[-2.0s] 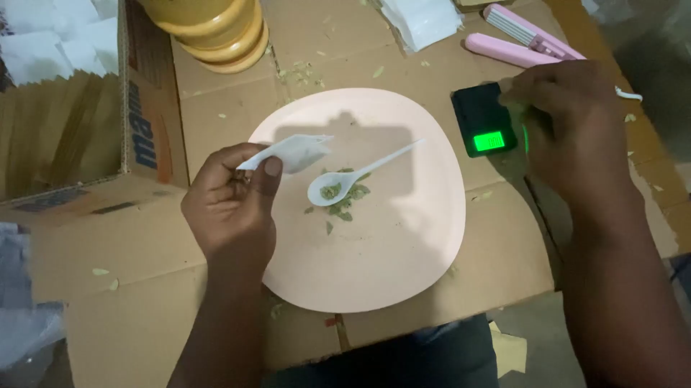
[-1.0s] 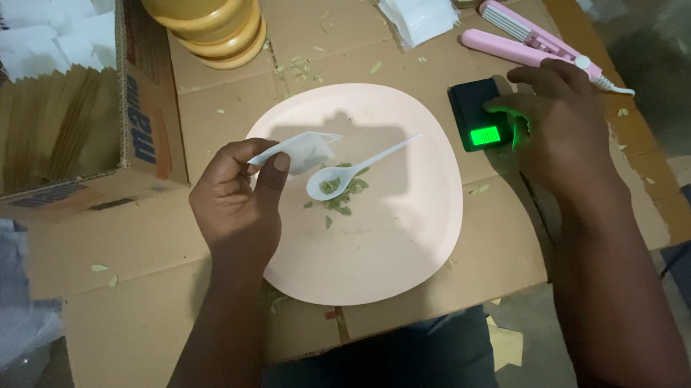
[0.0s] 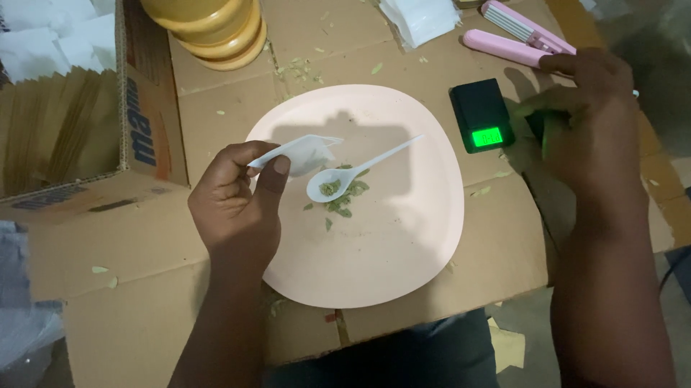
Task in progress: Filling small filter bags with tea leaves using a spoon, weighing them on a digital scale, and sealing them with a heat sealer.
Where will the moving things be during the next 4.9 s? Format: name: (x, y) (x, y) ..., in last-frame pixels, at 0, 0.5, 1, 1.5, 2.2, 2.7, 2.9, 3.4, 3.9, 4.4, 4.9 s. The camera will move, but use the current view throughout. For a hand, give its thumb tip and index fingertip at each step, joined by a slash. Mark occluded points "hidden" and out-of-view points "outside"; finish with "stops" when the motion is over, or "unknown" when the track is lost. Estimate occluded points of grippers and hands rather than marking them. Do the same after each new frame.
white filter tea bag: (299, 154) (301, 155) (302, 156) (331, 169) (341, 175) (361, 178) (364, 181) (490, 76) (476, 95) (481, 98) (481, 99)
left hand: (283, 160)/(278, 151) (284, 159)/(280, 149) (286, 159)/(281, 153) (312, 173)/(301, 159) (329, 176)/(322, 162) (360, 194)/(357, 184) (358, 194)/(357, 182) (334, 180)/(328, 156) (335, 180)/(333, 164) stops
right hand: (549, 112)/(522, 101) (546, 126)/(515, 116) (531, 131)/(517, 109) (400, 179)/(397, 134) (377, 175)/(378, 169) (368, 175)/(383, 174) (370, 178)/(394, 162) (516, 55)/(550, 27) (499, 84)/(493, 63) (507, 82)/(485, 67) (572, 45)/(579, 16)

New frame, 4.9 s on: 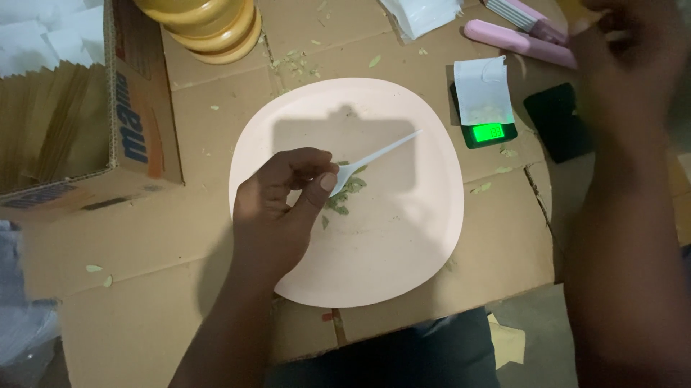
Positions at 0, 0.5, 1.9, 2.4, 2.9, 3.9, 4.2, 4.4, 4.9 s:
white filter tea bag: (483, 92) (483, 92) (483, 92) (483, 92) (483, 92) (485, 94) (482, 52) (385, 129) (309, 159)
left hand: (329, 178)/(327, 162) (326, 177)/(324, 160) (327, 178)/(326, 161) (328, 179)/(326, 162) (327, 177)/(326, 162) (322, 174)/(321, 158) (315, 173)/(313, 153) (308, 173)/(295, 137) (288, 161)/(284, 156)
right hand: (578, 35)/(586, 4) (605, 28)/(612, 12) (596, 31)/(609, 11) (596, 31)/(609, 10) (598, 29)/(607, 12) (489, 48)/(473, 47) (510, 24)/(506, 24) (405, 72)/(402, 89) (330, 127)/(321, 122)

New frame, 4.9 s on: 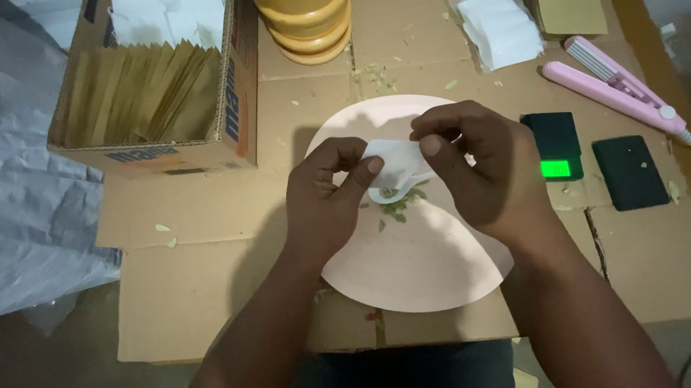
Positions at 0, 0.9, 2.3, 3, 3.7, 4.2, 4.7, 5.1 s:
white filter tea bag: (397, 164) (398, 167) (358, 142) (358, 144) (368, 148) (366, 149) (368, 154) (370, 163)
pink heat sealer: (615, 88) (615, 88) (615, 88) (615, 88) (628, 65) outside (435, 112) (425, 118)
pale pink plate: (410, 204) (410, 204) (414, 180) (411, 174) stops
left hand: (373, 162)/(368, 157) (379, 166)/(373, 168) (340, 144)/(334, 136) (341, 146)/(336, 137) (351, 149)/(342, 143) (346, 149)/(343, 146) (347, 147)/(349, 142) (352, 148)/(354, 143)
right hand: (430, 137)/(418, 132) (415, 152)/(408, 130) (425, 283)/(422, 272) (573, 121)/(562, 121) (600, 108)/(621, 88) (540, 116)/(550, 36) (439, 162)/(433, 104) (427, 162)/(421, 112)

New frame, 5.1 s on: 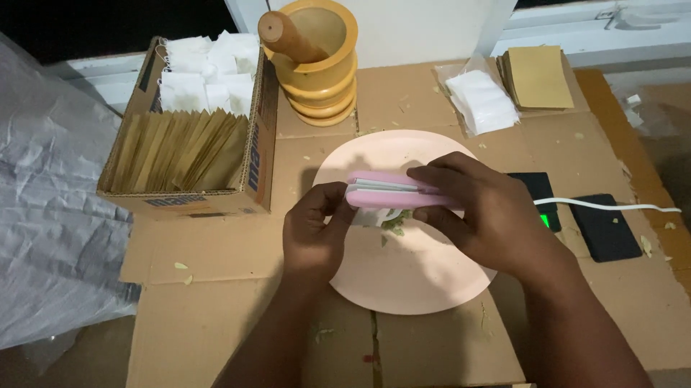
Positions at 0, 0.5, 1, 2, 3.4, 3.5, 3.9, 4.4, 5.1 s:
pink heat sealer: (404, 191) (399, 192) (396, 192) (395, 195) (387, 204) stops
left hand: (354, 199)/(355, 194) (357, 200)/(357, 190) (355, 199)/(355, 188) (355, 201)/(358, 190) (362, 210)/(361, 193) stops
right hand: (418, 213)/(412, 171) (416, 211)/(413, 173) (416, 211)/(412, 173) (418, 207)/(414, 174) (412, 213)/(407, 183) stops

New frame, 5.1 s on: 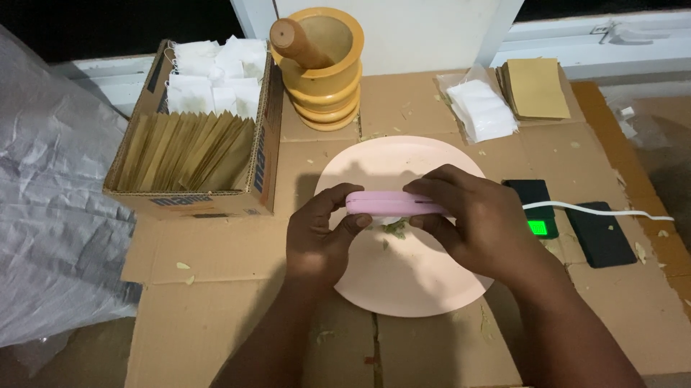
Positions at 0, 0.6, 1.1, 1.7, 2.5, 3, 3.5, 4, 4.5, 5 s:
white filter tea bag: (383, 219) (383, 218) (384, 219) (384, 218) (383, 219) (383, 219) (383, 219) (387, 218) (373, 206) (373, 209)
pink heat sealer: (401, 204) (400, 203) (401, 204) (401, 203) (401, 204) (401, 204) (401, 204) (405, 201) (522, 142) (541, 164)
left hand: (366, 213)/(365, 198) (367, 213)/(366, 197) (368, 214)/(365, 197) (366, 213)/(367, 198) (368, 214)/(367, 200) (367, 215)/(366, 198) (366, 216)/(367, 198) (372, 218)/(360, 182) (365, 210)/(359, 185) (365, 210)/(366, 194)
right hand: (415, 216)/(409, 188) (415, 216)/(410, 186) (415, 216)/(410, 187) (415, 216)/(410, 187) (416, 218)/(411, 187) (417, 217)/(412, 188) (416, 218)/(411, 187) (418, 213)/(415, 183) (538, 173)/(545, 129) (549, 187)/(555, 171)

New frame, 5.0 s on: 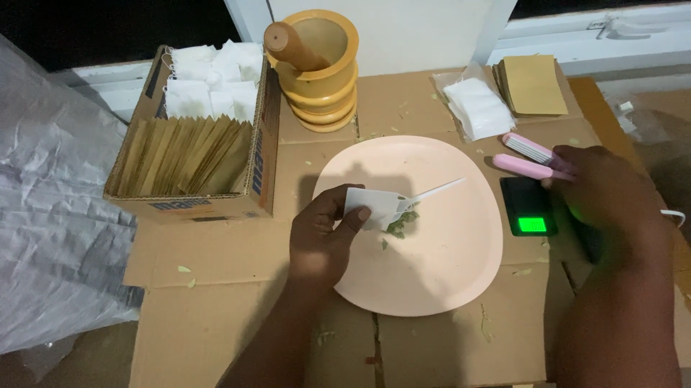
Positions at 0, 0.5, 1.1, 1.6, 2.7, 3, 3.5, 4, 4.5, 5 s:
white filter tea bag: (371, 209) (373, 209) (375, 222) (361, 241) (336, 269) stops
pink heat sealer: (539, 161) (547, 159) (569, 159) stops
brown paper envelope: (534, 84) (534, 84) (534, 84) (534, 84) (534, 84) (534, 84) (536, 81) (533, 80) (475, 95) (386, 181)
left hand: (363, 210)/(364, 194) (363, 209)/(362, 194) (367, 209)/(367, 196) (353, 225)/(353, 225) (320, 227)/(310, 206) (352, 167)/(350, 150) (359, 158)/(357, 148) (355, 160)/(355, 150) (356, 165)/(355, 144) (383, 183)/(376, 161)
right hand: (548, 184)/(554, 168) (559, 156)/(574, 134) (391, 216)/(380, 204) (379, 228)/(369, 215) (422, 199)/(408, 183) (530, 122)/(535, 105) (525, 121)/(547, 130) (554, 114)/(550, 93) (529, 106)/(524, 79) (417, 188)/(414, 172)

